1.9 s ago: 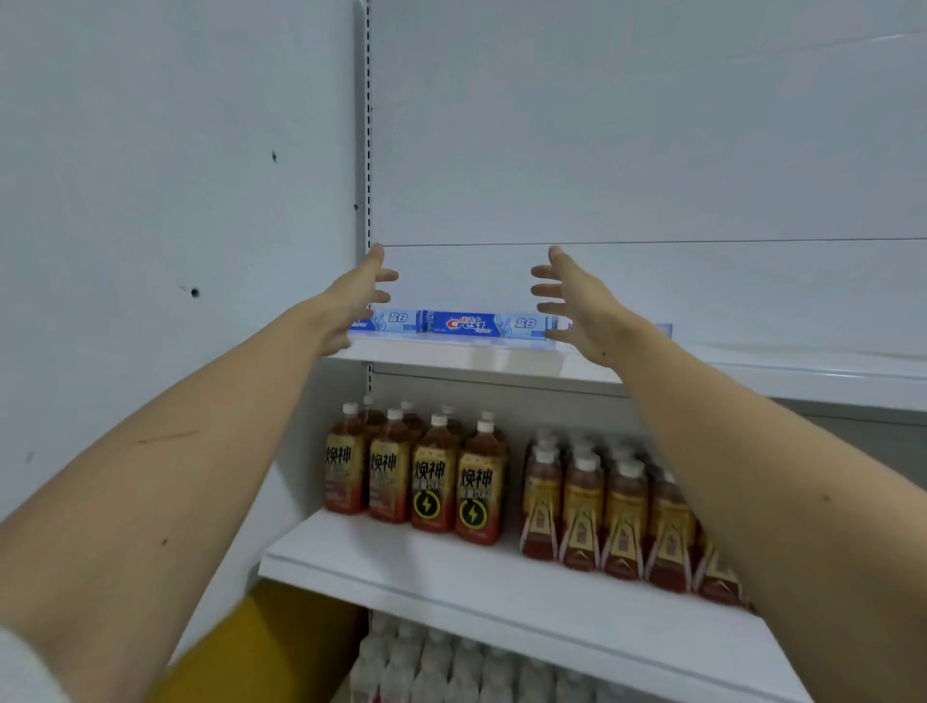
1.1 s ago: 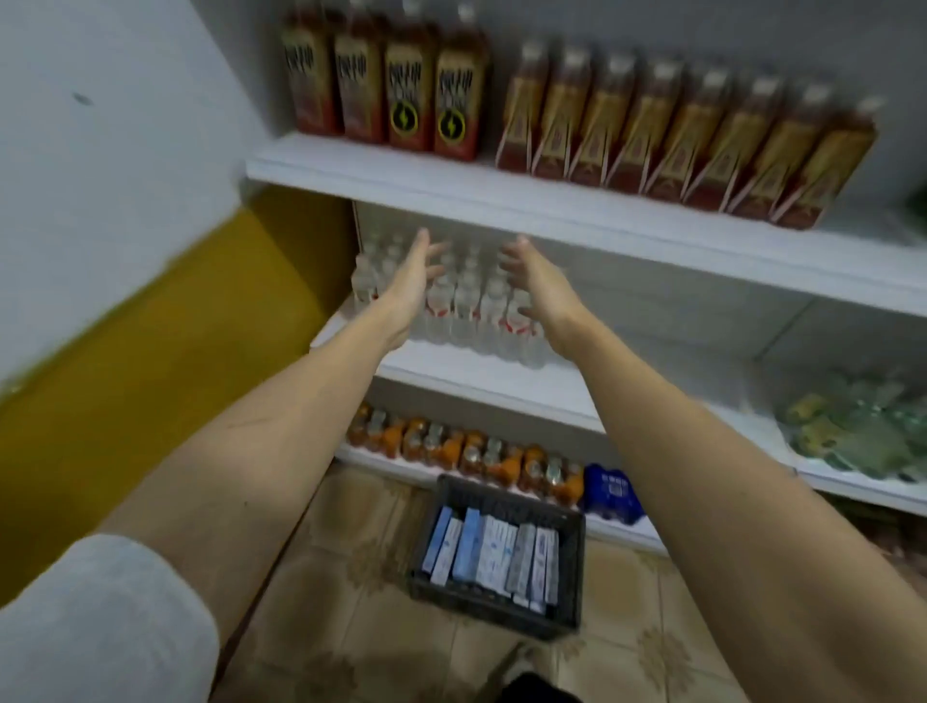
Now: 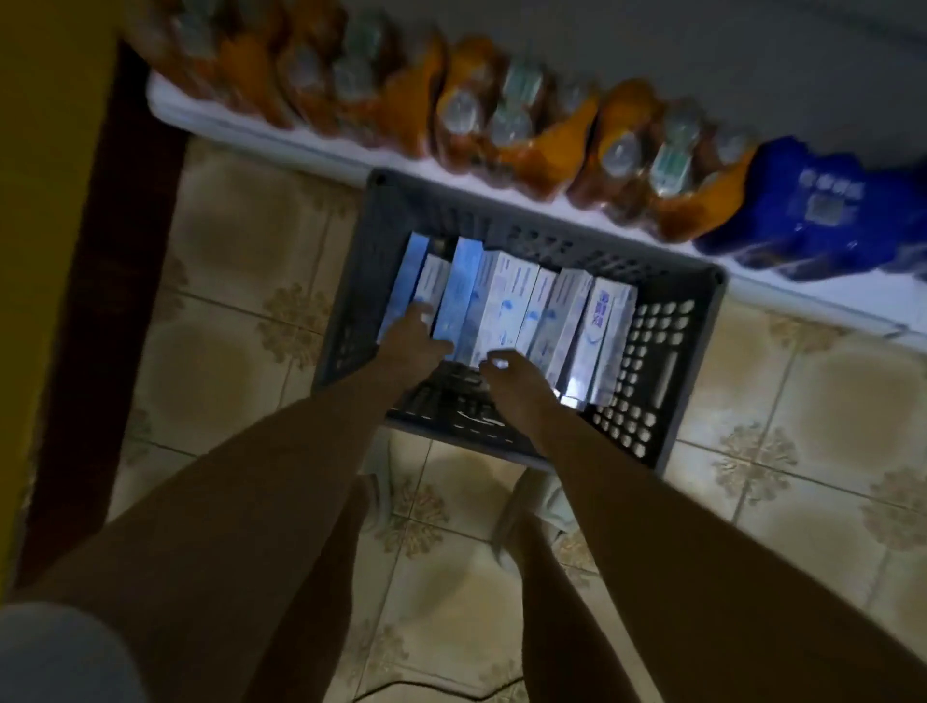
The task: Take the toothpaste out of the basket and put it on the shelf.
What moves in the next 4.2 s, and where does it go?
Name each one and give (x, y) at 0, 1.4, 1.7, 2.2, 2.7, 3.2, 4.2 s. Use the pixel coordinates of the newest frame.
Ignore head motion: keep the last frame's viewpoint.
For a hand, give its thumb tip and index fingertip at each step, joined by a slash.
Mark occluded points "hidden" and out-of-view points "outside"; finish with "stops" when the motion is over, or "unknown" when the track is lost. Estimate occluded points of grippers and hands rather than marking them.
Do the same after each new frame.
blue Crest toothpaste box: (458, 294) (421, 309) (417, 302) (429, 307) (411, 297) (409, 264) hidden
blue Crest toothpaste box: hidden (460, 289) (457, 288) (455, 292) (473, 319) (538, 321) hidden
left hand: (452, 346)/(427, 314) (408, 294)/(421, 311) (421, 294)/(418, 303) (424, 297)/(422, 304) (402, 285)/(413, 301) (391, 213)/(431, 282) unknown
right hand: (484, 356)/(477, 369) (444, 303)/(469, 295) (441, 306)/(464, 303) (440, 302)/(454, 302) (489, 281)/(449, 318) (556, 265)/(504, 306) unknown

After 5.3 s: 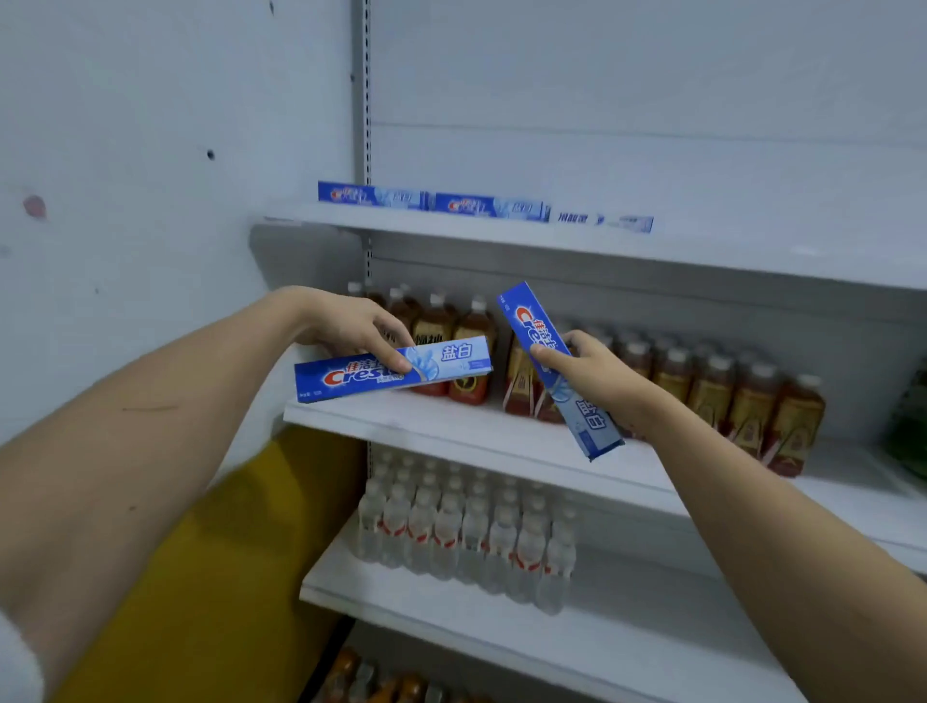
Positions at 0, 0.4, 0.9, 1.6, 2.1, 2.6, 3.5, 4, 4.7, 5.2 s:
blue Crest toothpaste box: (394, 368) (396, 227) (370, 168) (360, 197) stops
blue Crest toothpaste box: (561, 370) (584, 246) (527, 185) (480, 211) stops
left hand: (408, 369)/(411, 362) (410, 230)/(410, 216) (382, 171)/(382, 158) (372, 199)/(377, 190) (390, 179)/(387, 167) (448, 158)/(443, 171) (418, 498)/(436, 501) outside outside outside
right hand: (531, 349)/(547, 357) (551, 229)/(558, 228) (493, 175)/(511, 161) (459, 211)/(468, 198) (476, 168)/(489, 174) (523, 149)/(525, 148) (494, 504)/(479, 508) outside outside outside

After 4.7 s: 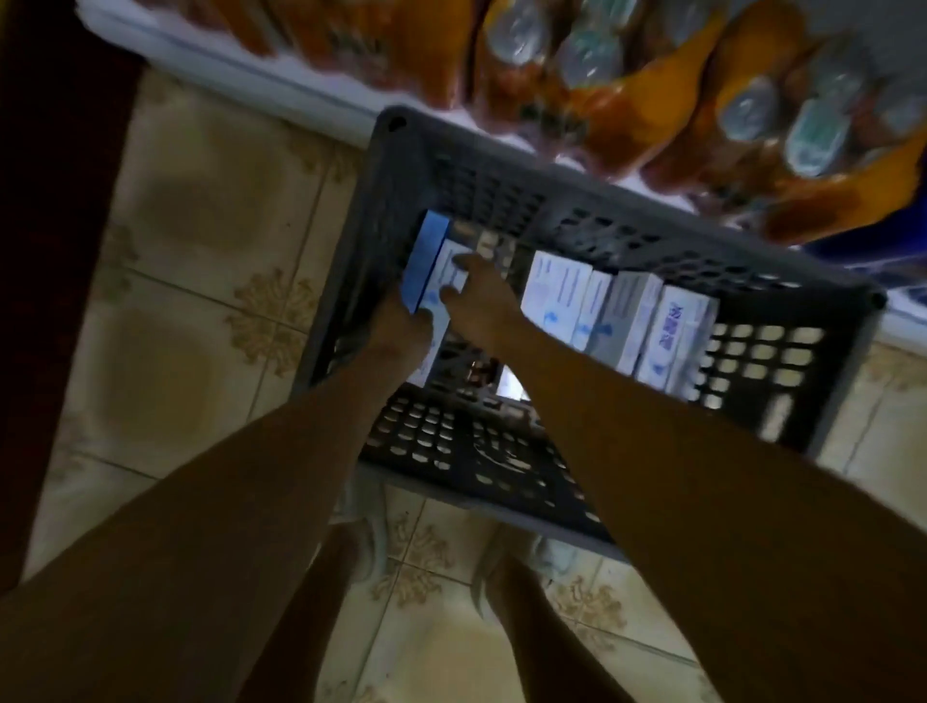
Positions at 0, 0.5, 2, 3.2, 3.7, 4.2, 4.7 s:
blue Crest toothpaste box: (422, 268) (446, 297) (440, 296) hidden hidden hidden hidden
white Lengsuanling toothpaste box: (439, 312) (482, 312) (506, 350) hidden hidden hidden hidden
left hand: (427, 305)/(408, 282) (470, 337)/(453, 297) (446, 292)/(443, 284) unknown
right hand: (448, 288)/(457, 264) (488, 289)/(483, 271) (509, 278)/(488, 305) unknown

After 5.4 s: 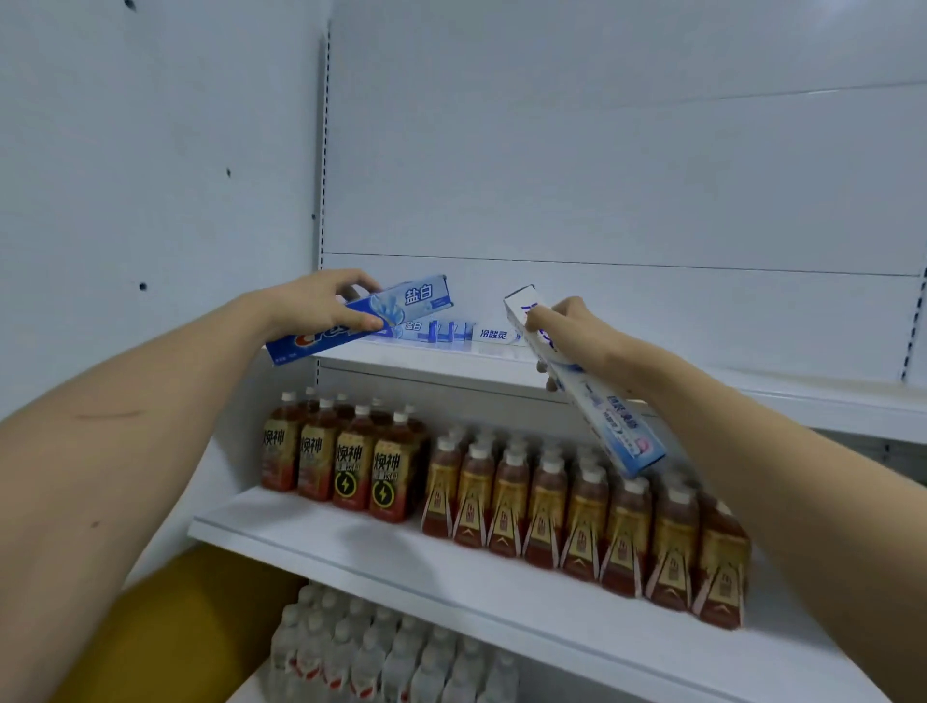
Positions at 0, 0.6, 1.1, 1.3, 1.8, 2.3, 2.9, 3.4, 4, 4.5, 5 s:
white Lengsuanling toothpaste box: (585, 380) (555, 324) (602, 323) (617, 331) (622, 346) (630, 348) stops
left hand: (384, 318)/(385, 296) (386, 329)/(394, 312) (455, 287)/(446, 290) (492, 288)/(485, 294) (518, 280)/(517, 286) (500, 288)/(494, 286) (457, 294)/(464, 292) (423, 606)/(427, 598) outside outside outside
right hand: (527, 320)/(542, 326) (514, 308)/(516, 297) (565, 323)/(561, 308) (584, 336)/(576, 322) (596, 350)/(582, 335) (576, 317)/(575, 305) (516, 295)/(505, 299) (481, 602)/(459, 599) outside outside outside

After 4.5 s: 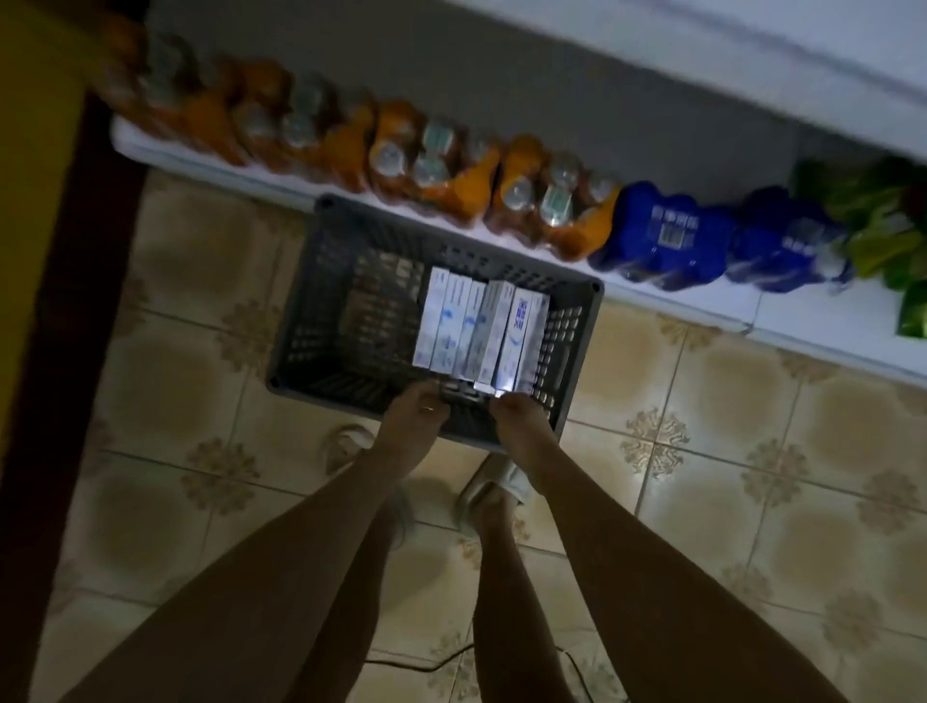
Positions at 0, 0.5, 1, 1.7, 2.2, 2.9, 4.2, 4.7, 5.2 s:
white Lengsuanling toothpaste box: (490, 333) (496, 325) (481, 331) (456, 326) (431, 332) (88, 244) hidden hidden hidden
white Lengsuanling toothpaste box: (514, 342) (516, 329) (500, 329) (485, 326) (486, 350) (411, 445) hidden hidden hidden
left hand: (446, 415)/(447, 405) (503, 360)/(480, 328) (487, 336)/(478, 333) (464, 323)/(449, 316) (438, 311)/(440, 323) (141, 279)/(201, 232) unknown
right hand: (501, 407)/(496, 418) (513, 356)/(522, 344) (493, 349)/(504, 341) (473, 314)/(483, 333) (468, 345)/(492, 335) (158, 496)/(323, 316) unknown

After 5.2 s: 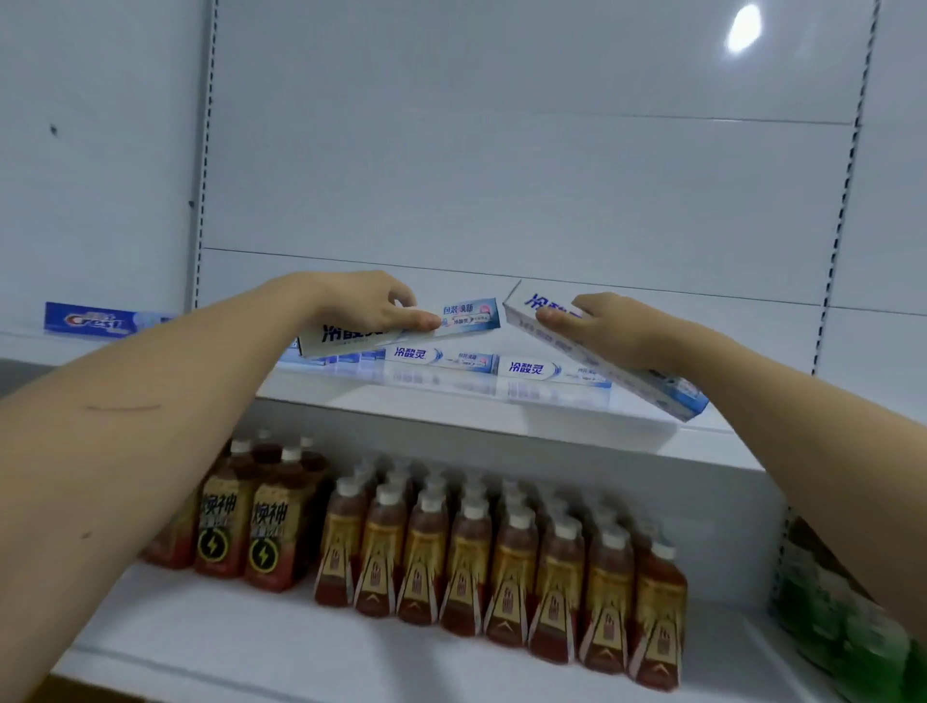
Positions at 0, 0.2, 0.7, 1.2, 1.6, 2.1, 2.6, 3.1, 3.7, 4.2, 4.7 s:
white Lengsuanling toothpaste box: (401, 326) (419, 337) (445, 358) (440, 363) (440, 363) (440, 363) (440, 363) hidden hidden hidden hidden
white Lengsuanling toothpaste box: (605, 351) (597, 352) (565, 373) (581, 380) (581, 380) (581, 380) (581, 380) hidden hidden hidden hidden
left hand: (443, 319)/(416, 332) (458, 336)/(428, 343) (454, 363)/(444, 346) (457, 340)/(448, 321) (458, 316)/(439, 313) (452, 320)/(453, 318) outside outside outside outside outside
right hand: (541, 307)/(585, 340) (540, 333)/(576, 348) (534, 378)/(552, 367) (529, 359)/(541, 345) (506, 347)/(523, 341) (563, 306)/(535, 312) outside/(486, 697) outside outside outside outside

